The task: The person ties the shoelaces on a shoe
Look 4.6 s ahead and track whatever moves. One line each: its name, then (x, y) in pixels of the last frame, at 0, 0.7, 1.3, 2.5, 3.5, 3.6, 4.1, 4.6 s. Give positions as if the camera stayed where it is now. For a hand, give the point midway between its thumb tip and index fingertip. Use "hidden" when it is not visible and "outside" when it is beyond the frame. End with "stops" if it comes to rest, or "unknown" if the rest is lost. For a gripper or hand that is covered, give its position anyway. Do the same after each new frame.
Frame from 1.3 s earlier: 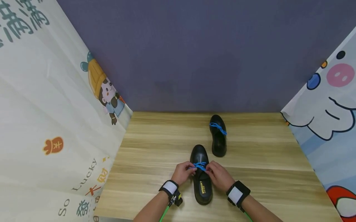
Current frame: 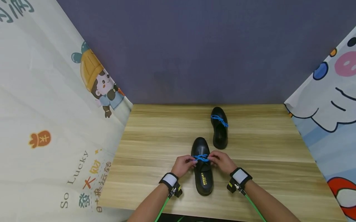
black leather shoe: (202, 166) (202, 166) (202, 166) (202, 166) (202, 166) (202, 166) (201, 163) (200, 157)
left hand: (198, 163) (196, 162) (194, 163) (193, 163) (219, 178) (222, 183) (217, 181) (212, 173)
right hand: (210, 160) (212, 160) (213, 160) (213, 160) (219, 153) (220, 153) (220, 152) (218, 157)

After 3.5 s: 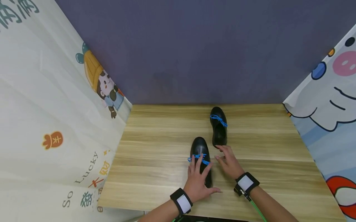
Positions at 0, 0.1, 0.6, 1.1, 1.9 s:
black leather shoe: (201, 163) (201, 163) (201, 163) (199, 156) (197, 139)
left hand: (218, 177) (221, 182) (216, 180) (212, 172) (207, 152)

